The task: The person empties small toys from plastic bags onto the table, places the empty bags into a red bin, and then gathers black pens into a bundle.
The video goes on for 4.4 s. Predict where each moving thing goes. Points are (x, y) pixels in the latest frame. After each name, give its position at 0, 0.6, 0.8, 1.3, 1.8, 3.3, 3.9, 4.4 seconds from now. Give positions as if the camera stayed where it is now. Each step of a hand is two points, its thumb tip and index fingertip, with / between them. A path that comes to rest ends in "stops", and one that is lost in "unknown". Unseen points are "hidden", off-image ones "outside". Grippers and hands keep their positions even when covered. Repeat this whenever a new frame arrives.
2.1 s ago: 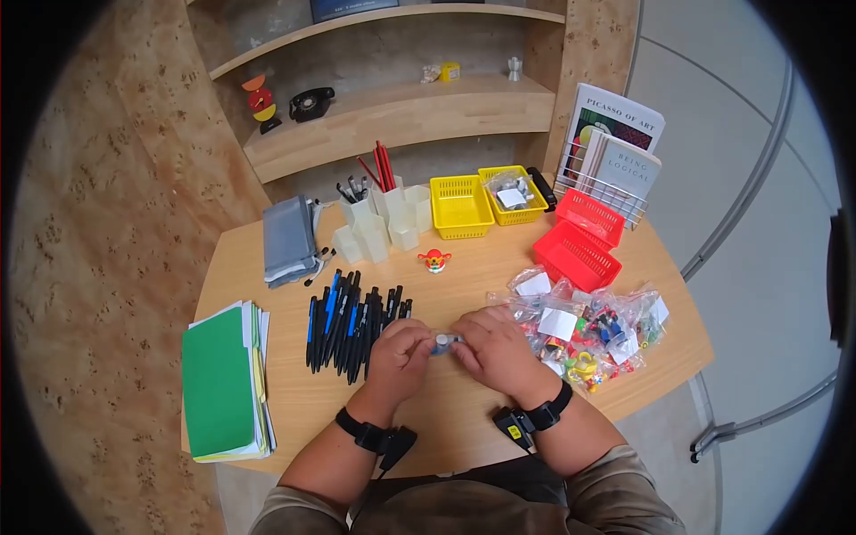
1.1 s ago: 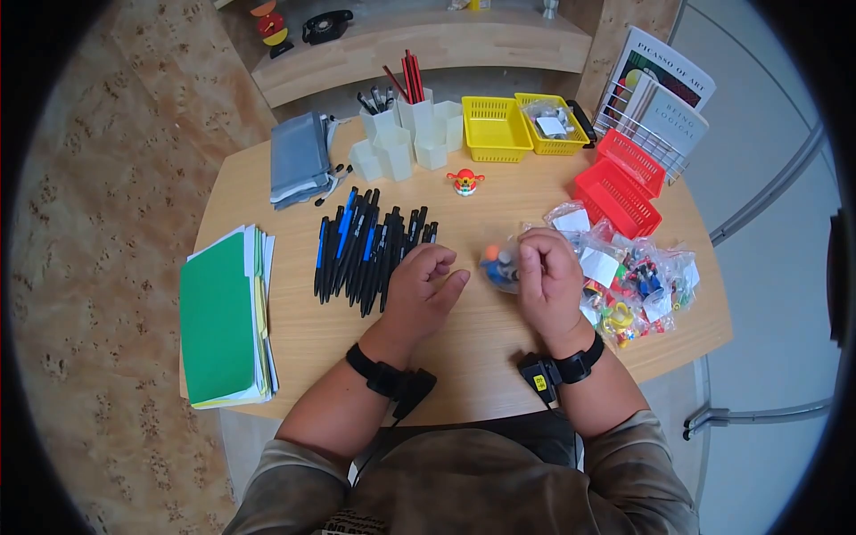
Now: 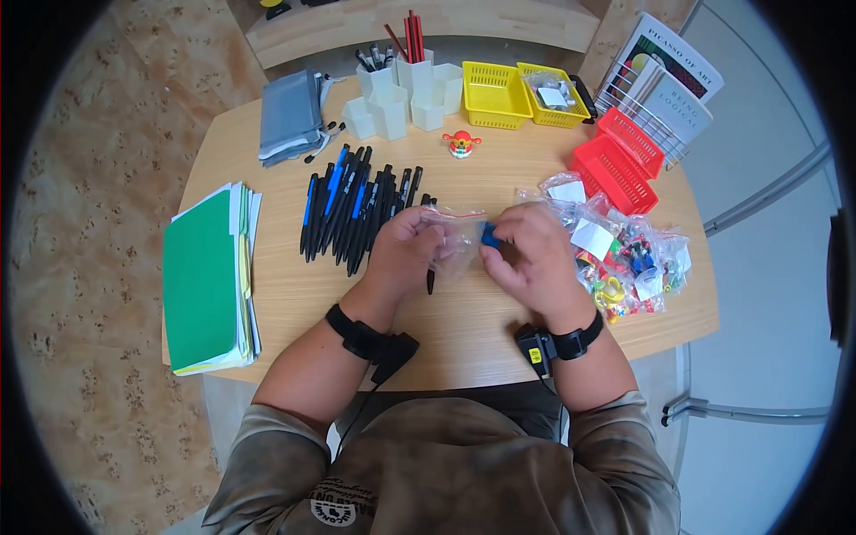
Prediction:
clear plastic bags (bunch): (455, 238) (464, 257) (465, 271) (456, 255) (457, 266) (452, 252) (462, 254) (462, 259)
blue Stitch toy with orange ball: (491, 235) (488, 213) stops
orange toy figure: hidden hidden hidden (522, 244) (526, 244) (490, 247) stops
clear plastic bag: hidden hidden hidden (526, 236) (525, 235) (445, 277) hidden hidden
left hand: (440, 227)/(449, 220) (452, 244)/(459, 239) (457, 254)/(454, 251) (442, 238)/(445, 227) (446, 242)/(449, 231) (447, 226)/(460, 230) (453, 234)/(457, 227) (453, 238)/(457, 228)
right hand: (490, 254)/(499, 233) (506, 222)/(516, 207) (502, 235)/(508, 219) (525, 263)/(528, 229) (527, 270)/(535, 267) (437, 302)/(445, 294) (525, 271)/(528, 266) (532, 268)/(533, 262)

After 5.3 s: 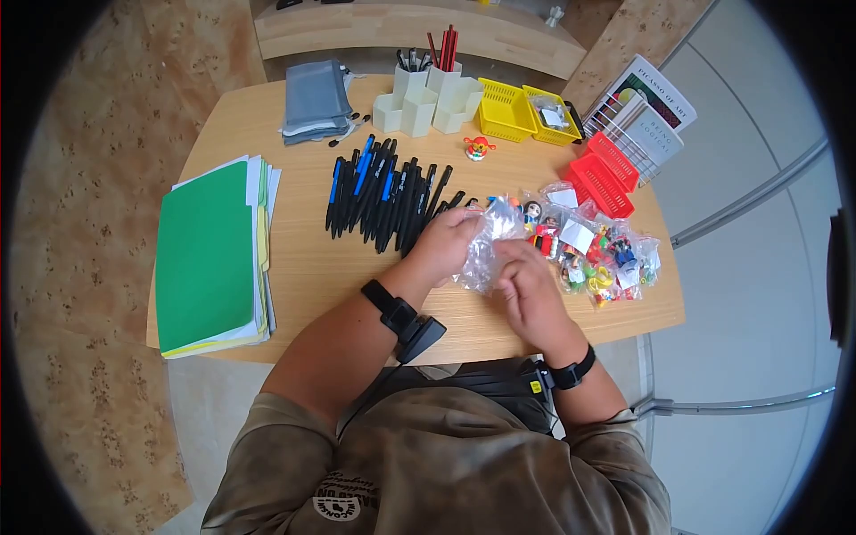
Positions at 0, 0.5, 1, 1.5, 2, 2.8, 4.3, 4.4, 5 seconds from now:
clear plastic bags (bunch): (476, 257) (484, 254) (483, 255) (487, 260) (497, 254) (483, 278) (476, 268) stops
red and black toy figure: (542, 241) (537, 242) (515, 258) (495, 216) stops
Snow White figure: (531, 214) (531, 214) (531, 214) (546, 208) (542, 206) hidden (555, 208) (555, 207) (557, 201)
pink toy figure: hidden (552, 227) (552, 227) hidden hidden hidden hidden hidden (519, 250)
clear plastic bag with white label: (532, 211) (532, 211) (532, 211) (552, 208) (544, 205) (555, 226) hidden hidden hidden
clear plastic bag with white label: hidden (553, 225) (553, 225) hidden hidden hidden hidden hidden (522, 247)
left hand: (484, 219)/(491, 221) (486, 237)/(492, 229) (485, 238)/(491, 227) (485, 236)/(492, 230) (503, 249)/(505, 231) (483, 266)/(499, 252) (472, 266)/(482, 239) stops
right hand: (504, 276)/(509, 273) (519, 277)/(525, 261) (513, 280)/(520, 265) (534, 243)/(535, 232) (532, 230)/(531, 226) (566, 235)/(575, 234) (535, 245)/(539, 225) (528, 250)/(532, 227) (519, 266)/(518, 233)

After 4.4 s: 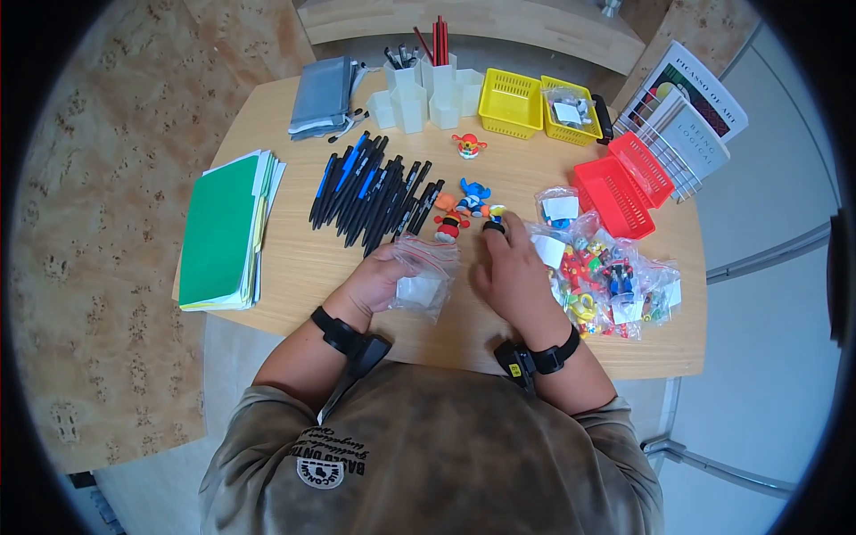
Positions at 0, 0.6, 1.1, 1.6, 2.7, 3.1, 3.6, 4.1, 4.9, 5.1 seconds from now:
clear plastic bags (bunch): (424, 274) (424, 275) (425, 272) (425, 272) (426, 272) (426, 270) (429, 265) (431, 259) (434, 273) (433, 274)
pink toy figure: hidden (470, 262) (468, 245) (472, 247) (488, 240) (498, 235) stops
toy figure with yellow hat: hidden hidden hidden hidden hidden hidden (526, 284) (526, 284) (486, 277) (476, 275)
clear plastic bag with white label: hidden (473, 259) (475, 244) (480, 246) (483, 244) (521, 229) (428, 278) hidden hidden hidden
clear plastic bag with white label: (548, 250) (548, 250) (548, 250) (548, 250) (548, 250) (548, 250) (548, 250) (548, 250) (496, 241) (474, 253)
left hand: (413, 273)/(438, 245) (416, 270)/(442, 244) (415, 267)/(440, 244) (416, 266)/(436, 248) (414, 267)/(438, 241) (417, 265)/(439, 240) (420, 246)/(439, 244) (428, 259)/(448, 254) stops
right hand: (484, 262)/(492, 237) (473, 279)/(476, 243) (473, 279)/(477, 267) (481, 282)/(489, 278) (487, 247)/(494, 231) (532, 235)/(537, 230) (438, 322)/(433, 316) (433, 300)/(436, 269) (496, 250)/(497, 240) (503, 243)/(504, 235)

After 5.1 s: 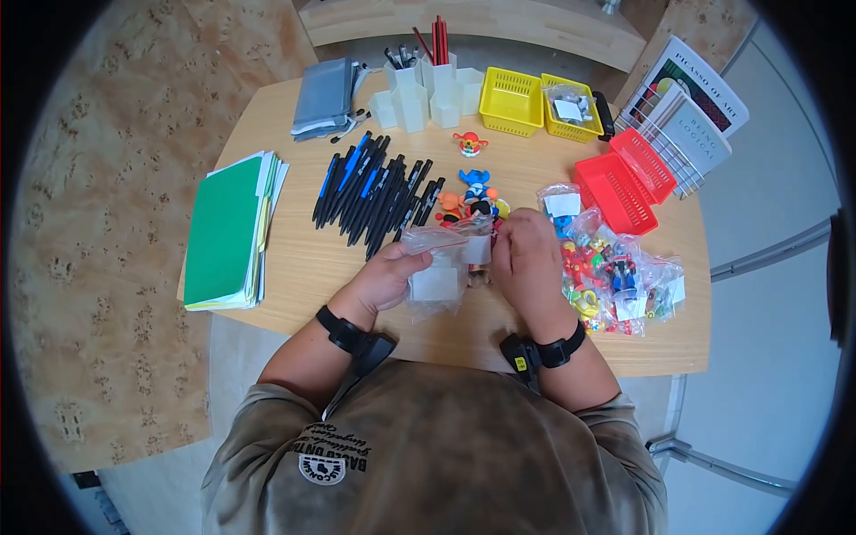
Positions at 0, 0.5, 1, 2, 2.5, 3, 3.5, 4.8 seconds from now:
blue Stitch toy: (563, 225) (563, 225) (563, 225) (563, 225) (563, 225) (563, 225) (563, 225) (517, 224)
clear plastic bag with white label: (475, 249) (473, 240) (483, 249) (486, 257) (438, 257) hidden hidden hidden
clear plastic bag with white label: (562, 206) (562, 206) (562, 206) (562, 206) (562, 206) (562, 206) (562, 206) (522, 208)
left hand: (432, 256)/(450, 241) (427, 253)/(444, 238) (427, 253)/(446, 237) (428, 257)/(443, 240) (426, 258)/(448, 238) (427, 260)/(448, 240) (433, 278)/(460, 255) (434, 274)/(450, 250)
right hand: (505, 239)/(504, 231) (474, 280)/(477, 264) (481, 288)/(483, 279) (499, 268)/(502, 272) (445, 317)/(439, 316) (445, 320)/(442, 322) (438, 326)/(435, 308) (529, 242)/(535, 228)

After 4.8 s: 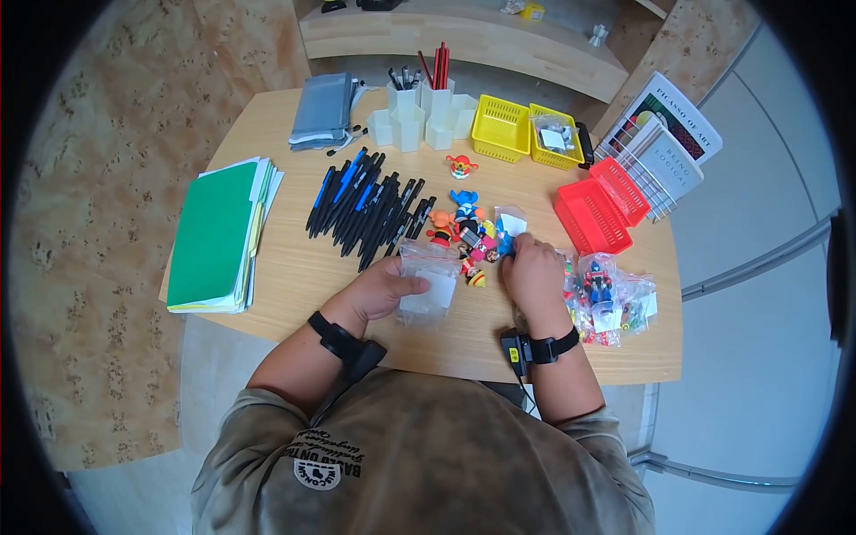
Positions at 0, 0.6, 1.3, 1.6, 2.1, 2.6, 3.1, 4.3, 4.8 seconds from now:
blue Stitch toy: (504, 242) (505, 242) (509, 259) (500, 278) stops
multicolored toy figure: hidden hidden hidden hidden (547, 259) (547, 259) hidden (481, 268) (481, 260)
clear plastic bag with white label: (510, 227) (510, 228) (510, 255) (517, 257) (433, 275) hidden hidden hidden hidden
clear plastic bag with white label: hidden hidden hidden hidden (542, 250) (542, 250) (540, 245) (473, 251) (474, 255)
right hand: (514, 259)/(520, 247) (512, 253)/(513, 250) (523, 249)/(521, 249) (532, 249)/(533, 249) (436, 322)/(437, 312) (426, 320)/(431, 288) (519, 258)/(527, 262) (498, 279)/(494, 260) (496, 269)/(498, 265)

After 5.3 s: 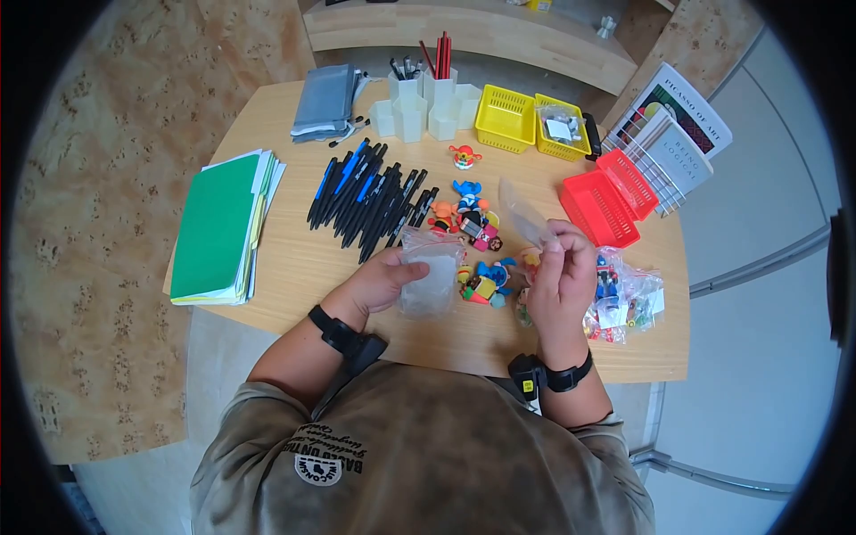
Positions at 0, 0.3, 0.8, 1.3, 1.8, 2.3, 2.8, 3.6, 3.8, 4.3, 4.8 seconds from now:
clear plastic bags (bunch): (431, 272) (428, 268) (429, 268) (429, 273) (430, 271) (430, 271) (429, 272) (430, 272) (430, 275) (449, 291) (472, 309)
bagged red toy figure: (550, 274) (550, 274) (550, 274) (532, 267) (520, 258) (523, 247) (527, 258) (524, 258) (521, 253) (493, 237) (524, 253)
clear plastic bag with white label: (524, 217) (429, 279) hidden hidden hidden hidden hidden hidden hidden hidden hidden
left hand: (430, 266)/(447, 249) (426, 261)/(444, 246) (420, 263)/(446, 256) (431, 270)/(448, 252) (428, 270)/(445, 251) (433, 272)/(447, 251) (428, 271)/(445, 252) (432, 272)/(448, 250) (431, 277)/(450, 257) (450, 306)/(475, 273) (443, 319)/(467, 302)
right hand: (545, 242)/(543, 247) (432, 318)/(435, 313) (434, 312)/(439, 305) (529, 285)/(540, 270) (530, 278)/(537, 267) (547, 247)/(547, 248) (551, 259)/(549, 261) (559, 237)/(548, 243) (555, 233)/(543, 236) (487, 263)/(497, 238) (508, 278)/(517, 255)

